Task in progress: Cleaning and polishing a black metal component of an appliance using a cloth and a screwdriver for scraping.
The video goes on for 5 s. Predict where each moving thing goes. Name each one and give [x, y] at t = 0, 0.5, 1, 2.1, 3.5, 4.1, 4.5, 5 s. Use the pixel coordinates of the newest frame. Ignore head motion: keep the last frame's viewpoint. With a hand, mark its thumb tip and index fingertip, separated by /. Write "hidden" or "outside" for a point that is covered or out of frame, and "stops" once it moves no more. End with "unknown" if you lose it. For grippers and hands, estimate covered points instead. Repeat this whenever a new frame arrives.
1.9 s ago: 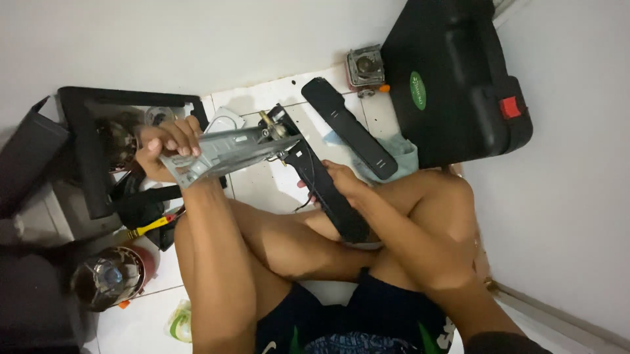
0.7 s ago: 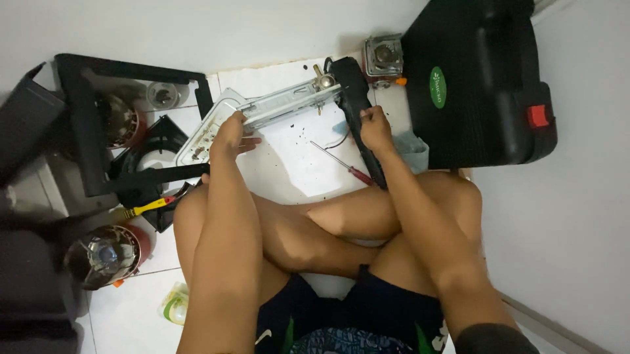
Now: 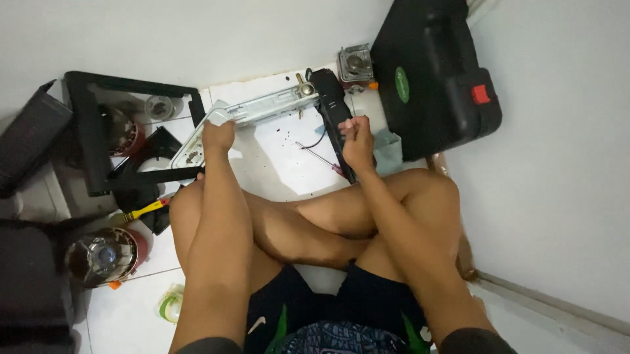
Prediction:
silver stove valve frame with black front panel: [285, 102] [264, 93] stops
left hand: [232, 119]/[209, 119] [314, 156]/[320, 148] [250, 145]/[246, 143] [188, 191]/[192, 190] [158, 236]/[164, 240] [166, 193]/[172, 203] [147, 196]/[146, 199] [247, 97]/[248, 89]
right hand: [350, 119]/[349, 124] [325, 145]/[323, 147] [333, 147]/[332, 149] [322, 153]/[322, 157] [318, 155]/[316, 159] [323, 150]/[322, 154] [340, 141]/[346, 142] [356, 138]/[359, 136]

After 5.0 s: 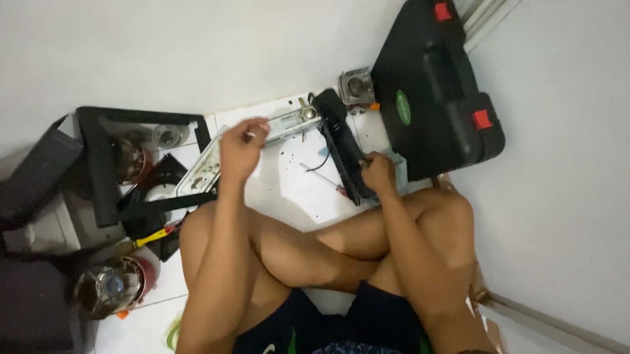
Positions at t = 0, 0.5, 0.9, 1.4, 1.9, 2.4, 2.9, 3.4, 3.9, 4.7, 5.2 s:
long black metal side panel: [346, 140] [332, 115] [276, 142] [263, 140] [281, 144] [298, 147] [302, 155] [307, 161] [300, 164] [294, 194] [291, 160]
light blue cloth: [398, 170] [398, 170] [398, 170] [375, 169] [383, 144] [349, 102] [319, 110] [336, 102] [347, 113] [294, 122] [300, 145]
left hand: [265, 131]/[265, 123] [286, 129]/[289, 116] [231, 117]/[298, 121] [210, 127]/[275, 132] [231, 124]/[292, 136] [260, 133]/[310, 147] [311, 153]/[317, 144] [322, 161]/[320, 147] [277, 144]/[305, 150] [282, 150]/[294, 133] [288, 145]/[290, 123]
right hand: [365, 162]/[367, 160] [361, 155]/[363, 157] [308, 181]/[306, 183] [359, 163]/[362, 152] [410, 133]/[403, 137] [358, 105]/[350, 63] [318, 119]/[330, 79] [349, 81]/[359, 49] [357, 96]/[366, 66] [304, 146]/[299, 101] [303, 159]/[301, 122]

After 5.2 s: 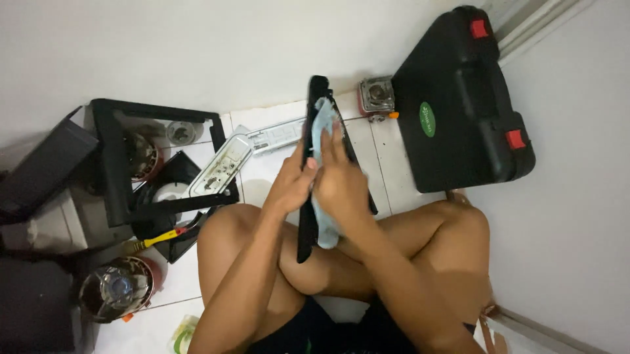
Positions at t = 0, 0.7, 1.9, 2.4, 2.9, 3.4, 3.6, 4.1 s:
long black metal side panel: [308, 169] [310, 180] [305, 176] [320, 181] [323, 160] [329, 161] [316, 144] [311, 150]
light blue cloth: [323, 157] [324, 141] [348, 160] [351, 167] [346, 180] [349, 169] [342, 167] [339, 165]
left hand: [311, 158]/[313, 132] [333, 162]/[317, 124] [291, 150]/[343, 161] [312, 152]/[344, 162] [335, 160]/[340, 160] [334, 159]/[344, 163] [330, 156]/[339, 164] [306, 130]/[321, 153]
right hand: [324, 171]/[324, 132] [325, 164]/[320, 126] [358, 123]/[358, 98] [355, 125]/[346, 122] [387, 111]/[376, 107] [399, 116]/[390, 109] [385, 100]/[379, 98] [380, 106]/[370, 101]

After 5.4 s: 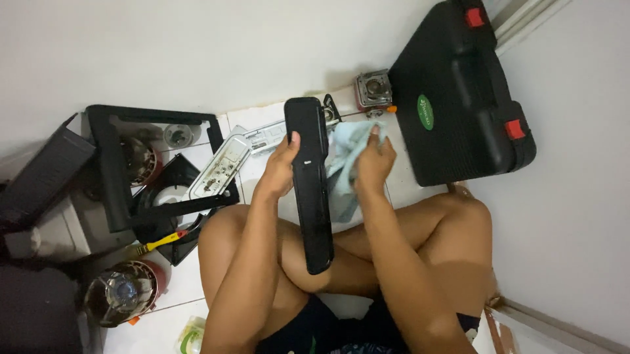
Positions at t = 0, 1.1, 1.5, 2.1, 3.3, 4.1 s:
long black metal side panel: [311, 184] [307, 193] [301, 201] [305, 206] [294, 186] [304, 183]
light blue cloth: [346, 167] [353, 201] [313, 159] [330, 134] [333, 212] [327, 212]
left hand: [293, 135]/[298, 129] [281, 124]/[335, 146] [291, 138]/[307, 149] [304, 140]/[320, 144] [265, 120]/[315, 146] [268, 130]/[322, 136]
right hand: [375, 131]/[364, 132] [372, 159]/[381, 154] [314, 167]/[310, 164] [322, 150]/[333, 126] [289, 240]/[285, 205] [291, 235]/[288, 198]

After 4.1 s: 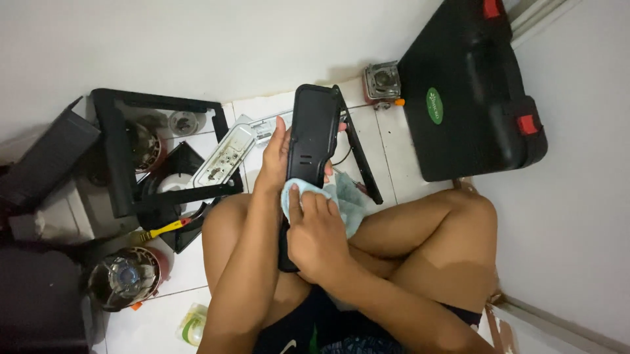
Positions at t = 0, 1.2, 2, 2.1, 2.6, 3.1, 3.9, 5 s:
long black metal side panel: [308, 169] [292, 181] [283, 174] [286, 174] [275, 159] [275, 119] [268, 148] [259, 146]
light blue cloth: [331, 200] [307, 138] [329, 200] [331, 208] [329, 214] [335, 196] [331, 222] [334, 232]
left hand: [272, 113]/[328, 120] [291, 117]/[291, 117] [267, 115]/[278, 113] [273, 116]/[286, 114] [250, 102]/[271, 100] [219, 122]/[231, 101] [222, 135]/[269, 106] [213, 129]/[266, 104]
right hand: [294, 221]/[291, 184] [309, 160]/[306, 132] [296, 234]/[289, 201] [304, 257]/[299, 227] [291, 270]/[288, 246] [353, 175]/[359, 179] [382, 191]/[336, 183] [346, 217]/[335, 218]

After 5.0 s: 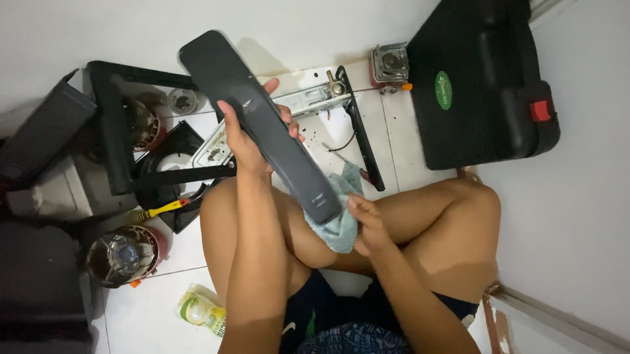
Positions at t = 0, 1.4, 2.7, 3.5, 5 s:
long black metal side panel: [264, 126] [294, 161] [320, 40] [237, 98] [216, 91]
light blue cloth: [338, 216] [344, 204] [351, 192] stops
silver stove valve frame with black front panel: [309, 100] [309, 100] [309, 100] [314, 89] [358, 105]
left hand: [216, 105]/[272, 81] [308, 110]/[337, 131] [312, 114]/[313, 101] [276, 106]/[255, 95] [257, 102]/[236, 87]
right hand: [351, 202]/[339, 203] [348, 184]/[335, 188] [433, 70]/[419, 79] [356, 160]/[367, 152] [309, 145]/[327, 153]

